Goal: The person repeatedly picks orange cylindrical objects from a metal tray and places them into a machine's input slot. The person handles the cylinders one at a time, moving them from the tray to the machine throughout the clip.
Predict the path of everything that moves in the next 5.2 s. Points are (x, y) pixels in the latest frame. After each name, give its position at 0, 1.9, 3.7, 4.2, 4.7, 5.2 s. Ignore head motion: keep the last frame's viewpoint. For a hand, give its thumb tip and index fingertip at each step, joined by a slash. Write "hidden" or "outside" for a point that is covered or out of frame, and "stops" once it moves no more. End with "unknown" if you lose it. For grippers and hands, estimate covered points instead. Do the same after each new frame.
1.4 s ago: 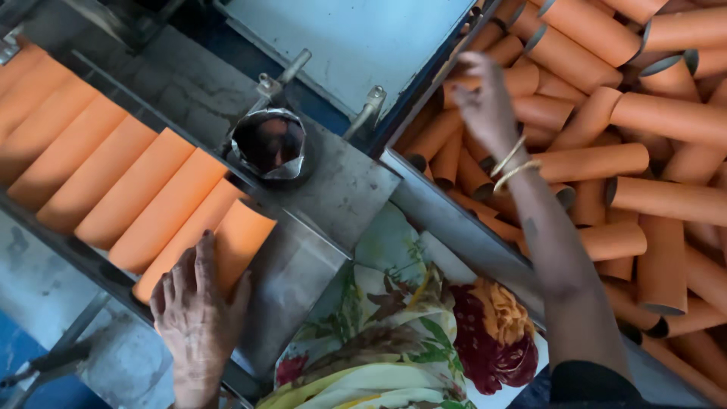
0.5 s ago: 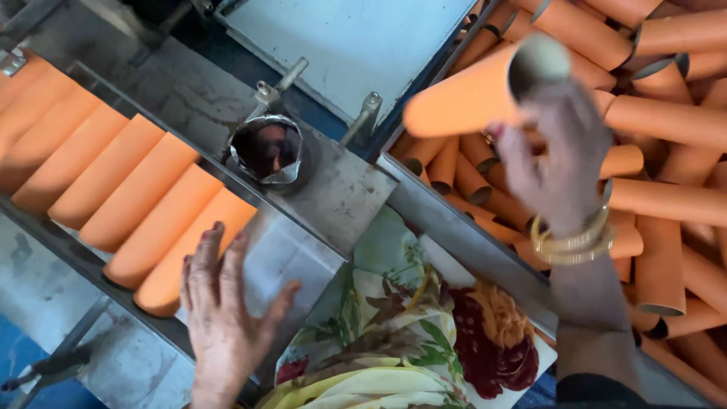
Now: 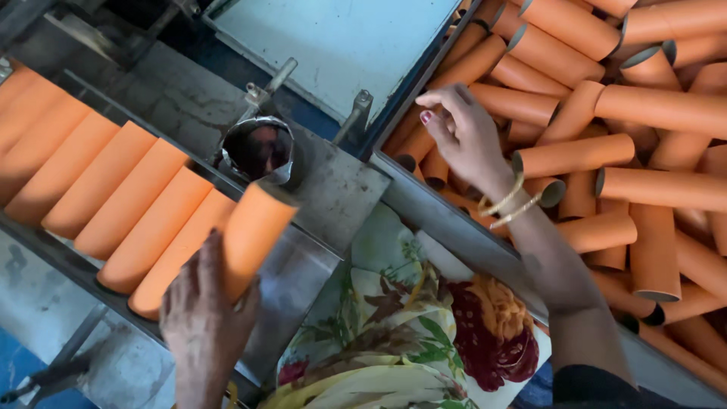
orange cardboard tube: hidden hidden (307, 229) (209, 225) (198, 237) (136, 225)
orange cardboard tube: hidden hidden hidden hidden (546, 138) (439, 214)
left hand: (256, 280)/(211, 230) (214, 269)/(183, 235) (296, 266)/(271, 208) (209, 263)/(179, 216) (228, 260)/(193, 223) (357, 290)/(337, 240)
right hand: (427, 117)/(424, 104) outside (493, 134)/(503, 103) (556, 61)/(586, 67) (589, 114)/(585, 106) (528, 178)/(520, 164)

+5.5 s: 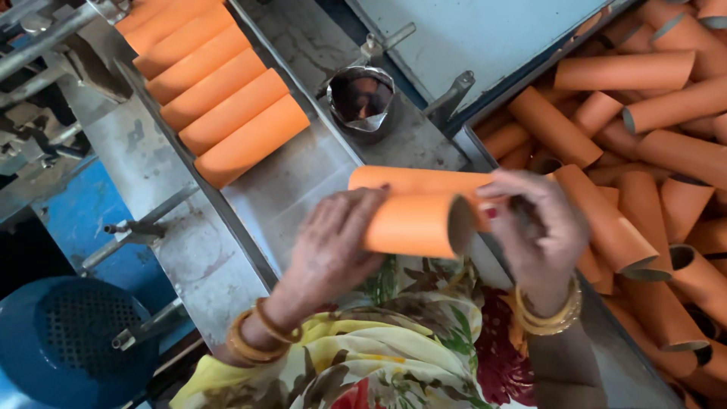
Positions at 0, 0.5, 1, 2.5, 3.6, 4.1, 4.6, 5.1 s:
orange cardboard tube: (409, 225) (279, 158) (265, 87) stops
orange cardboard tube: (420, 184) (482, 204) (347, 176) (292, 109) stops
orange cardboard tube: hidden hidden hidden (476, 249) (267, 162) (243, 127) stops
orange cardboard tube: hidden hidden hidden hidden (537, 174) (465, 228) (290, 159) (277, 146)
left hand: (373, 250)/(379, 190) (331, 206)/(311, 153) (330, 213)/(327, 151) (412, 270)/(425, 206) (338, 212)/(326, 159) (432, 281)/(431, 187) (290, 192)/(279, 132) (291, 186)/(271, 141)
right hand: (512, 202)/(512, 180) (559, 222)/(566, 211) (530, 169)/(543, 140) (504, 283)/(549, 222) (535, 196)/(560, 167) (444, 272)/(455, 197) (563, 161)/(593, 163) (585, 174)/(594, 171)

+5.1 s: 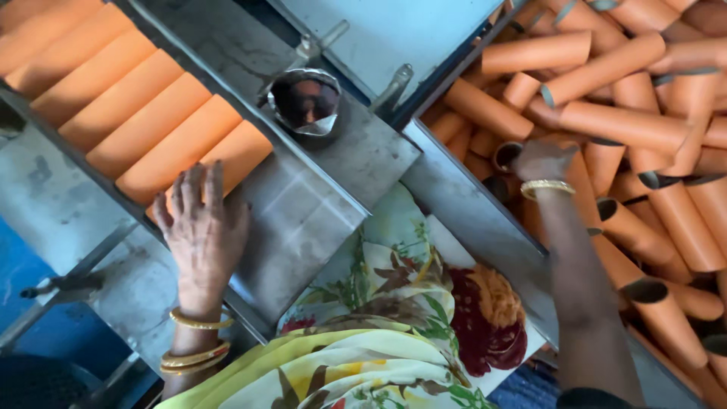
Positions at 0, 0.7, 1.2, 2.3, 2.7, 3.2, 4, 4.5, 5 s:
orange cardboard tube: (222, 168) (176, 170) (91, 193) (91, 193) (91, 193) hidden hidden hidden hidden
orange cardboard tube: hidden (554, 186) (263, 246) (228, 205) (181, 211) (220, 155) (220, 155) (220, 155) hidden
orange cardboard tube: hidden (572, 140) (239, 207) (191, 188) (160, 151) (160, 151) (160, 151) (160, 151) hidden
orange cardboard tube: hidden hidden hidden hidden (516, 184) (335, 196) (266, 181) (299, 148) (299, 148)
orange cardboard tube: hidden hidden hidden hidden hidden hidden (576, 139) (416, 193) (251, 180)
orange cardboard tube: hidden hidden hidden hidden hidden hidden hidden (588, 155) (543, 149)
left hand: (244, 208)/(214, 163) (242, 211)/(207, 172) (273, 269)/(220, 204) (240, 231)/(199, 192) (264, 238)/(226, 191) (298, 240)/(288, 181) (301, 234)/(277, 179) (317, 236)/(311, 177) (218, 221)/(193, 184)
right hand: (523, 155)/(530, 151) (578, 190)/(588, 184) (308, 189)/(298, 182) (478, 120)/(471, 108) (520, 115)/(510, 92) (434, 169)/(430, 146) (576, 174)/(563, 149) (533, 160)/(555, 130) (551, 182)/(565, 156)

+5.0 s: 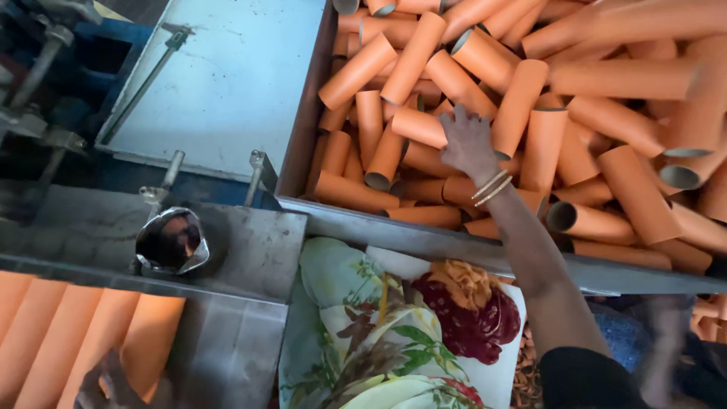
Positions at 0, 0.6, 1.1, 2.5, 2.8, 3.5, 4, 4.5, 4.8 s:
orange cardboard tube: (148, 341) (120, 376) (120, 376) hidden hidden hidden hidden hidden hidden
orange cardboard tube: (423, 127) (421, 140) (267, 314) (44, 379) (44, 379) (44, 379) (44, 379) hidden hidden
orange cardboard tube: hidden hidden hidden (150, 343) (148, 337) (92, 360) stops
orange cardboard tube: hidden hidden hidden hidden hidden (273, 340) (150, 337) (132, 358) (132, 358)
orange cardboard tube: hidden hidden hidden hidden hidden (253, 278) (290, 260) (254, 320) (200, 324)
left hand: (168, 372)/(118, 358) (274, 341)/(240, 303) (258, 346)/(230, 301) (177, 378)/(109, 346) (166, 374)/(110, 344) (305, 338)/(272, 298) (209, 353)/(142, 329) (306, 347)/(225, 300) (227, 361)/(155, 335)
right hand: (449, 148)/(445, 120) (429, 162)/(437, 120) (361, 253)/(350, 206) (381, 163)/(381, 111) (410, 126)/(397, 100) (331, 274)/(316, 279) (346, 247)/(328, 246) (296, 374)/(274, 385) (306, 119)/(294, 80)

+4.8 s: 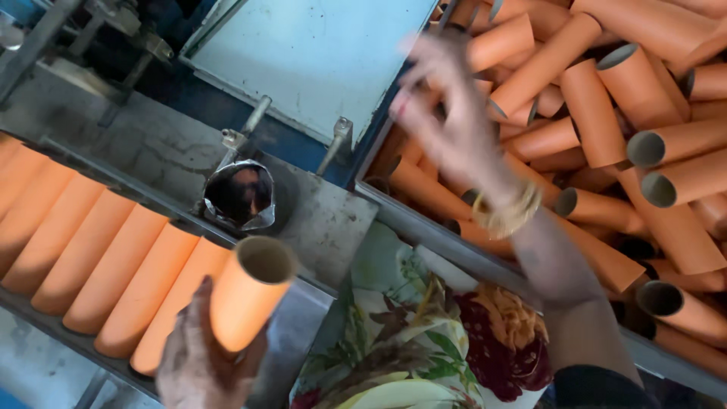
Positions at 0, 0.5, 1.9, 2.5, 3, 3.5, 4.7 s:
orange cardboard tube: (250, 290) (199, 282) (142, 280) (142, 280) (142, 280) hidden hidden
orange cardboard tube: (495, 45) (462, 65) (203, 291) (153, 302) stops
orange cardboard tube: hidden hidden (462, 84) (228, 308) (225, 309) (142, 293) (142, 293)
orange cardboard tube: hidden hidden hidden hidden (483, 99) (350, 305) (176, 318)
left hand: (260, 328)/(203, 285) (220, 320)/(174, 282) (250, 314)/(190, 277) (237, 336)/(190, 298) (232, 342)/(190, 307) (320, 322)/(290, 278) (329, 340)/(279, 282)
right hand: (408, 110)/(412, 67) (482, 58)/(491, 46) (531, 77)/(514, 59) (441, 89)/(450, 53) (472, 100)/(479, 74) (363, 301)/(344, 258) (355, 343)/(321, 257)

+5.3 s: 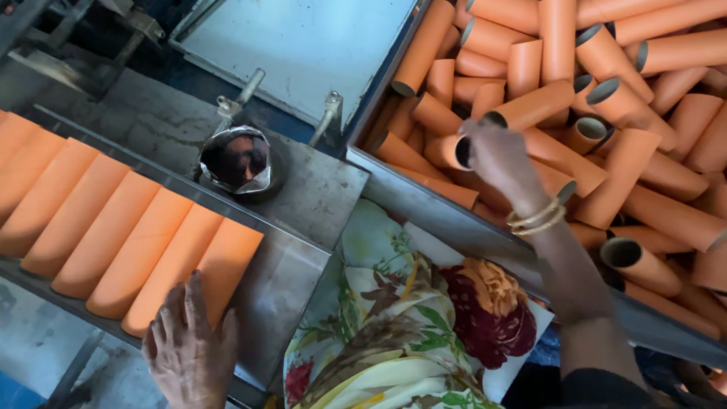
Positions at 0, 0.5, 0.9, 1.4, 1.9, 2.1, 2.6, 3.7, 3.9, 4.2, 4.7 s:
orange cardboard tube: (225, 270) (174, 268) (174, 268) (174, 268) (174, 268) (174, 268) hidden hidden hidden hidden hidden
orange cardboard tube: (452, 151) (350, 289) (241, 283) (226, 268) (209, 286) (209, 286) (209, 286) hidden hidden hidden hidden
orange cardboard tube: hidden (507, 79) (484, 70) (502, 57) (320, 273) (255, 283) (211, 273) (136, 258) stops
orange cardboard tube: hidden (460, 105) (460, 105) (460, 105) (460, 105) (461, 86) (463, 54) (172, 273) stops
orange cardboard tube: hidden hidden hidden hidden hidden hidden hidden (281, 252) (230, 259) (231, 263) (217, 282)
orange cardboard tube: hidden hidden hidden hidden (496, 138) (496, 138) (496, 138) (496, 138) (496, 138) (479, 130) (371, 238)
left hand: (232, 313)/(191, 271) (328, 307)/(315, 260) (246, 323)/(201, 275) (250, 302)/(210, 263) (307, 311)/(283, 254) (263, 317)/(217, 270) (226, 308)/(172, 276) (272, 302)/(230, 249) (239, 306)/(192, 256) (239, 298)/(195, 257) (345, 311)/(299, 243)
right hand: (476, 148)/(467, 129) (385, 259)/(364, 236) (492, 103)/(507, 67) (513, 95)/(535, 54) (360, 258)/(335, 205) (415, 137)/(401, 87) (513, 51)/(532, 13) (327, 237)/(299, 177) (444, 127)/(448, 90) (500, 147)/(505, 109) (383, 288)/(364, 212)

